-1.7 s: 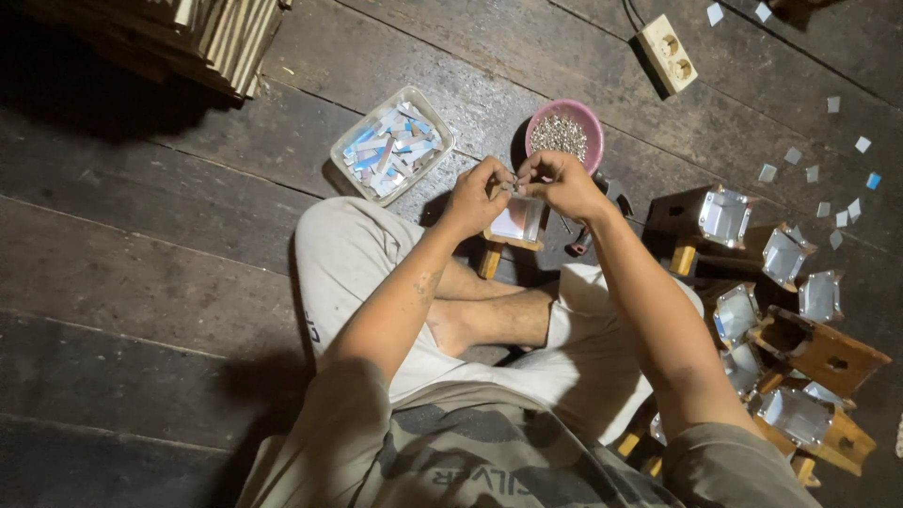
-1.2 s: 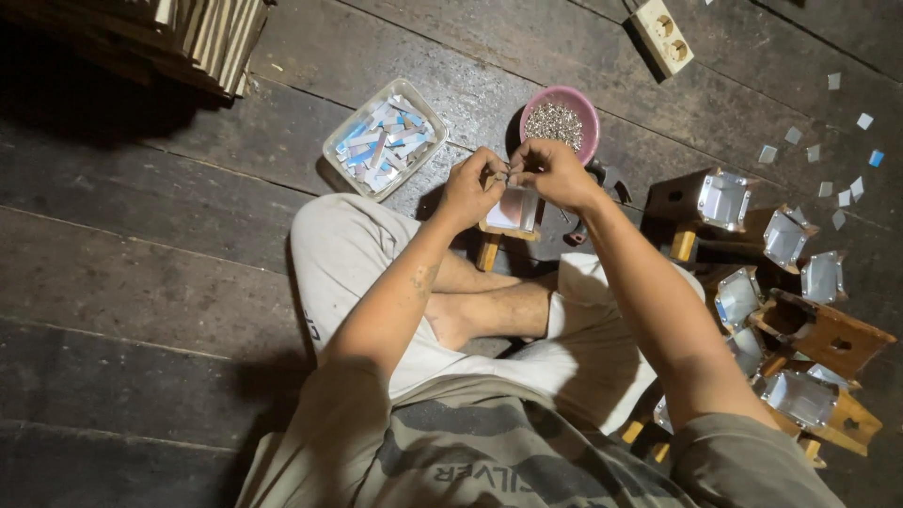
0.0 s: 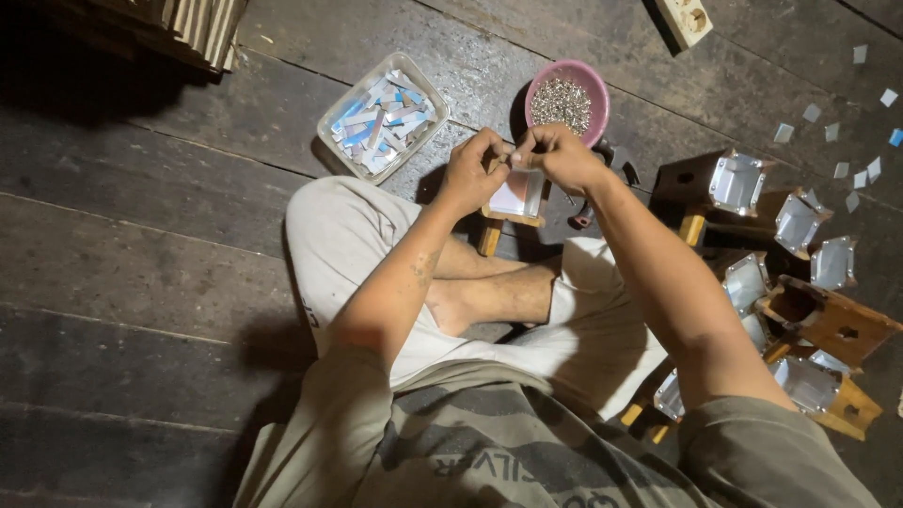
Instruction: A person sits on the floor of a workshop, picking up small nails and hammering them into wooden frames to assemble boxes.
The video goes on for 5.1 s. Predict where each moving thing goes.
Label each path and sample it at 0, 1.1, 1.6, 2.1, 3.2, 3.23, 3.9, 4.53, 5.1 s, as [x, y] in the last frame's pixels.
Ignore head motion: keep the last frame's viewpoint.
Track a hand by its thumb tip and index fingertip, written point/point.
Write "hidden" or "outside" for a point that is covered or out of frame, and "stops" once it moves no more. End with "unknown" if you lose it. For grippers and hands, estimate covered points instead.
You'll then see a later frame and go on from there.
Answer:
claw hammer with red and black handle: [587, 206] [587, 206] [609, 174] [613, 182] [556, 196] [563, 202] [561, 204] [649, 174] [645, 181]
left hand: [504, 168]/[498, 156] [503, 170]/[496, 157] [500, 169]/[493, 152] [498, 171]/[492, 153] [500, 167]/[489, 154] [500, 165]/[489, 154] [501, 164]/[487, 150] [516, 166]/[526, 148] [495, 128]/[506, 98]
right hand: [509, 167]/[513, 160] [526, 148]/[528, 134] [591, 180]/[602, 181] [592, 202]/[636, 152] [542, 222]/[555, 176] [542, 223]/[557, 179] [543, 224]/[558, 188] [622, 163]/[643, 156] [612, 189]/[625, 180]

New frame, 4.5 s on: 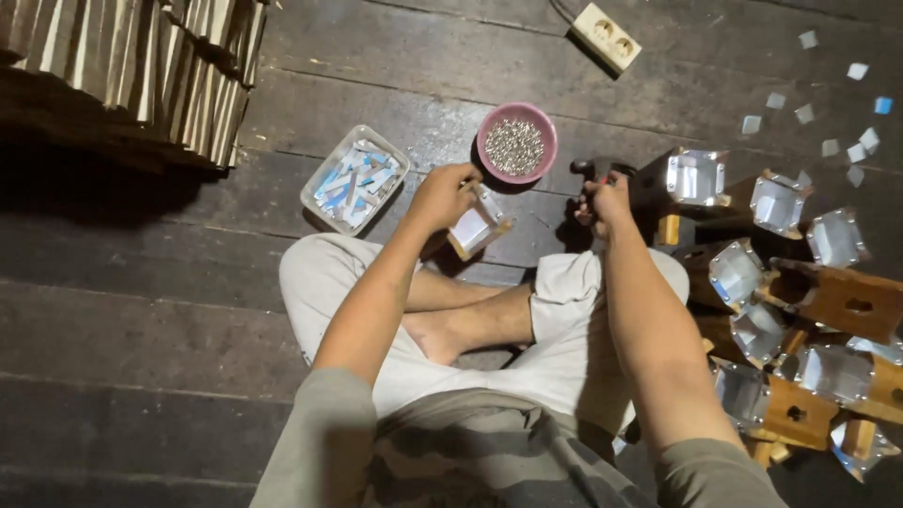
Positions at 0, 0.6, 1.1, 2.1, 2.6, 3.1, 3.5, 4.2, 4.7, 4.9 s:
claw hammer with red and black handle: [602, 183] [593, 189] [592, 190] [590, 189] [574, 188] stops
small metal strip: hidden hidden hidden hidden [339, 167] [333, 163] [364, 166] [473, 191] [488, 197] [486, 195]
left hand: [473, 198]/[479, 181] [444, 169]/[449, 142] [357, 190]/[361, 184] [335, 168]/[340, 157] [334, 174]/[338, 165] [334, 174]/[334, 159] [363, 177]/[365, 157] [472, 205]/[474, 179] [485, 200]/[491, 179] [482, 202]/[484, 169]
right hand: [589, 180]/[611, 171] [583, 205]/[597, 196] [584, 202]/[597, 197] [589, 195]/[599, 192] [564, 183]/[572, 171] [564, 184]/[571, 172] [550, 183]/[554, 168] [491, 200]/[489, 196] [495, 202]/[492, 190] [548, 200]/[547, 190]

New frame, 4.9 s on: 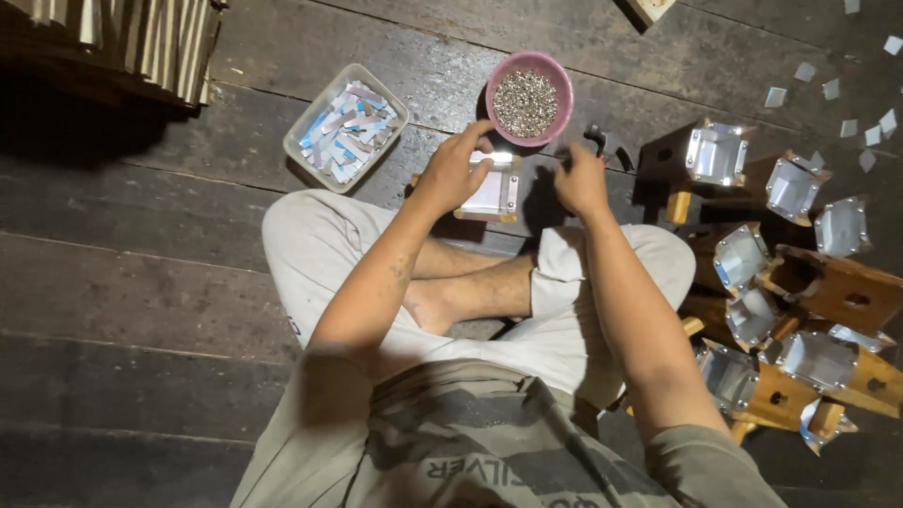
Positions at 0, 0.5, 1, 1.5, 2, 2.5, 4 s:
small nail: hidden hidden [550, 151] [527, 147] [511, 151] [505, 152] [502, 154]
left hand: [489, 165]/[495, 128] [491, 163]/[501, 133] [489, 163]/[498, 132] [492, 164]/[498, 131] [490, 161]/[498, 131] [497, 168]/[501, 129] [491, 167]/[489, 146]
right hand: [558, 165]/[557, 154] [539, 178]/[543, 170] [550, 158]/[552, 147] [527, 149]/[540, 125] [513, 154]/[522, 140] [511, 154]/[515, 139] [506, 150]/[511, 158]

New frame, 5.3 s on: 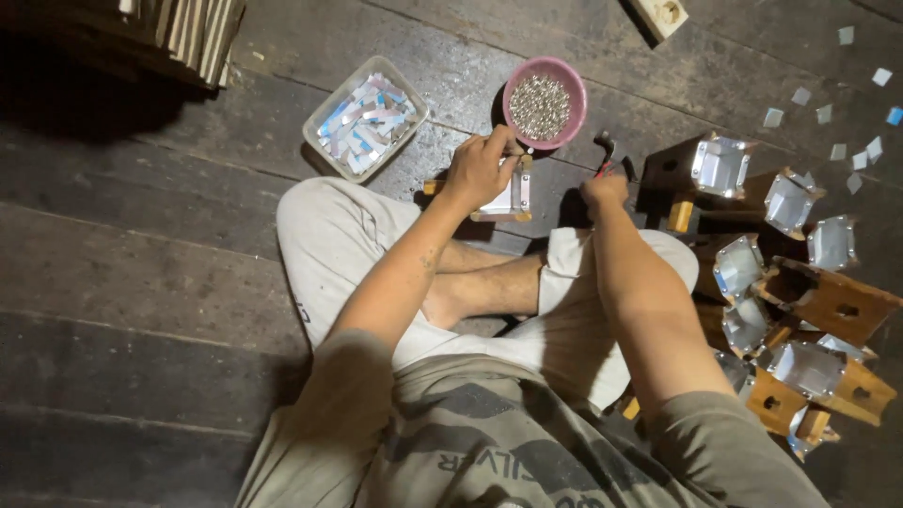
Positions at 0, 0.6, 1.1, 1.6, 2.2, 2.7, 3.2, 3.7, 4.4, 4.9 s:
claw hammer with red and black handle: [608, 165] [625, 165] [562, 124] [524, 133] [521, 124] [512, 125] [512, 122] [510, 119] [502, 125] [521, 124]
small metal strip: [512, 159] [514, 161] [503, 158] [495, 160] [492, 159] hidden hidden hidden hidden [494, 160]
left hand: [517, 162]/[513, 148] [517, 163]/[514, 149] [501, 171]/[500, 145] [495, 165]/[493, 147] [496, 164]/[482, 143] [483, 164]/[477, 147] [483, 163]/[477, 146] [487, 163]/[478, 145] [490, 162]/[491, 156] [491, 162]/[497, 155]
right hand: [586, 189]/[597, 185] [580, 191]/[598, 187] [537, 163]/[565, 119] [518, 159]/[524, 129] [510, 158]/[523, 123] [500, 153]/[511, 124] [502, 152]/[514, 124] [504, 153]/[515, 127] [506, 158]/[511, 134] [509, 154]/[532, 125]

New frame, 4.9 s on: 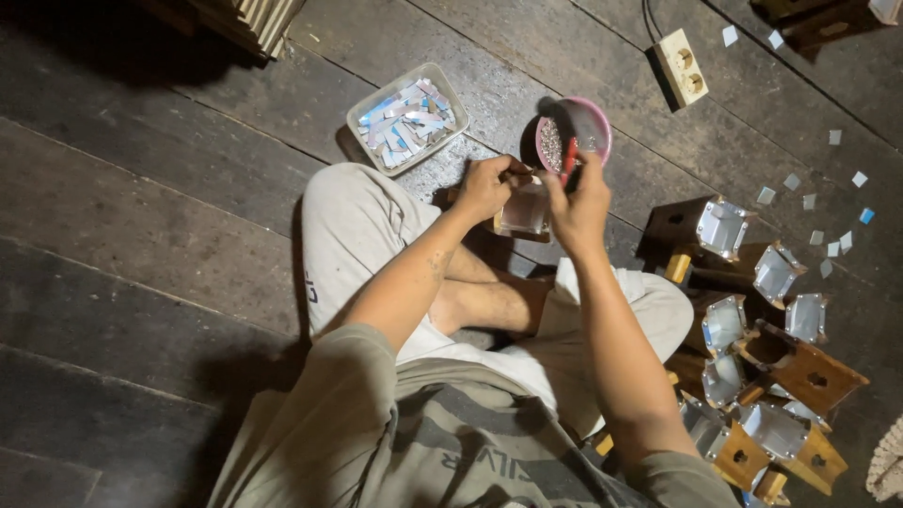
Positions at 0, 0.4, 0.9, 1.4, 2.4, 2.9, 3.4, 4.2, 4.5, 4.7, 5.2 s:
claw hammer with red and black handle: [571, 145] [636, 182] [588, 151] [651, 118] [625, 190] [599, 211] stops
right hand: [544, 174]/[572, 152] [586, 217]/[637, 181] [548, 187]/[598, 146] [605, 155]/[637, 128] [605, 196]/[631, 185] [575, 154]/[566, 150] [583, 147]/[593, 144] [549, 182]/[551, 179] stops

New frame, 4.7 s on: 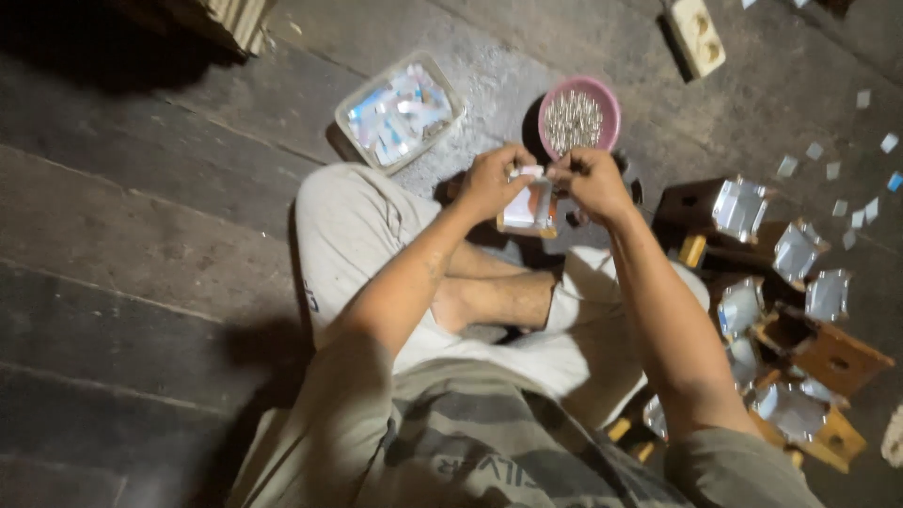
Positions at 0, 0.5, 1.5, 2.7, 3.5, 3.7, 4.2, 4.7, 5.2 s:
claw hammer with red and black handle: [593, 206] [593, 206] [615, 184] [581, 199] [642, 167] [631, 168] [627, 178] [598, 204] [598, 204]
left hand: [531, 177]/[528, 165] [533, 176]/[528, 164] [530, 176]/[517, 168] [531, 172]/[519, 164] [525, 178]/[523, 161] [516, 176]/[514, 156] [514, 172]/[510, 159] [515, 173]/[509, 164] [516, 174]/[516, 157]
right hand: [547, 174]/[552, 172] [547, 173]/[553, 169] [594, 196]/[598, 198] [567, 231]/[572, 196] [612, 181]/[649, 147] [612, 171]/[632, 157] [614, 177]/[631, 174] [576, 135]/[576, 115] [584, 129]/[589, 128]

